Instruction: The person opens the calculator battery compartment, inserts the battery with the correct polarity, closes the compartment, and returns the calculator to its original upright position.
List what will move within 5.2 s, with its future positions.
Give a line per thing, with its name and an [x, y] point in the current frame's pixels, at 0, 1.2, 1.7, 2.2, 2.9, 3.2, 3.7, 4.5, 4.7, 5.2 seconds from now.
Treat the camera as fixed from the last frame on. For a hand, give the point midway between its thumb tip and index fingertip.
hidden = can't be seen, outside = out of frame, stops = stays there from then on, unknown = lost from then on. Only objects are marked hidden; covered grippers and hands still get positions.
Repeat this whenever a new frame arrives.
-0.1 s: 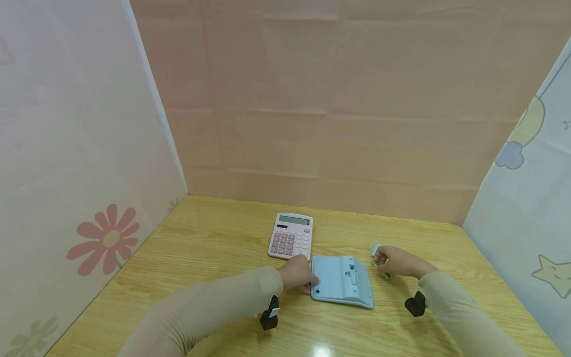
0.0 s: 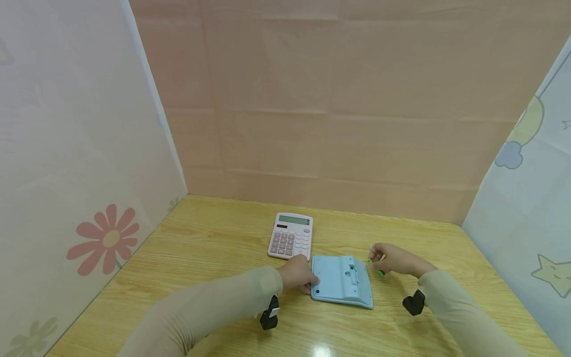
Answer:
green battery: [377, 268] [354, 266] [354, 270] [353, 271] stops
right hand: [376, 268] [355, 261] [355, 266] [355, 268] [356, 270] stops

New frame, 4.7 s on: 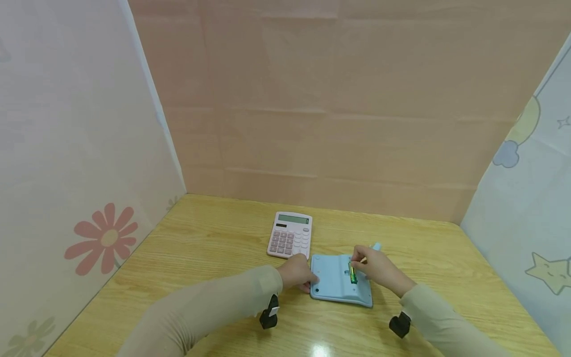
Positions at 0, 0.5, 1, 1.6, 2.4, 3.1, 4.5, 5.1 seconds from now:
right hand: [359, 269] [359, 270] [358, 269] [359, 271] [359, 270] [359, 269] [357, 266] [370, 243]

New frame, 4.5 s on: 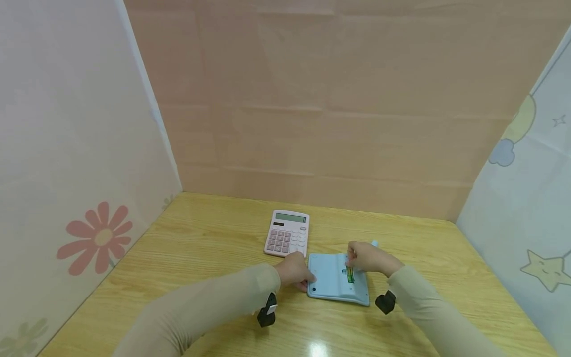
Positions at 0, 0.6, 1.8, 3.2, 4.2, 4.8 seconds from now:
small light blue battery cover: [375, 245] [375, 245] [371, 246] [371, 246] [357, 253] [358, 264]
right hand: [355, 265] [367, 242] [377, 247] [376, 250] [358, 257] [356, 270]

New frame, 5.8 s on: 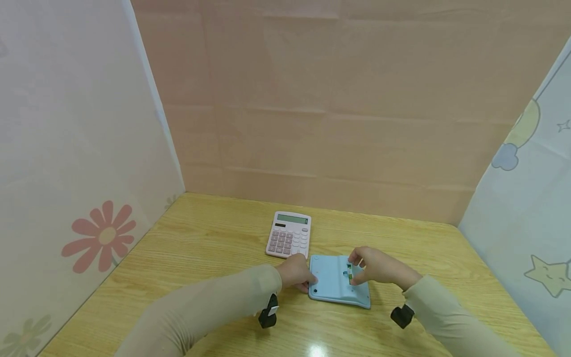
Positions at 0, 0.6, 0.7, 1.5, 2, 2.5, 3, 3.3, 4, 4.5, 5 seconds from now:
right hand: [355, 278] [355, 279] [354, 279] [353, 279] [352, 278] [353, 269] [353, 269] [354, 271] [365, 267] [361, 270] [361, 270]

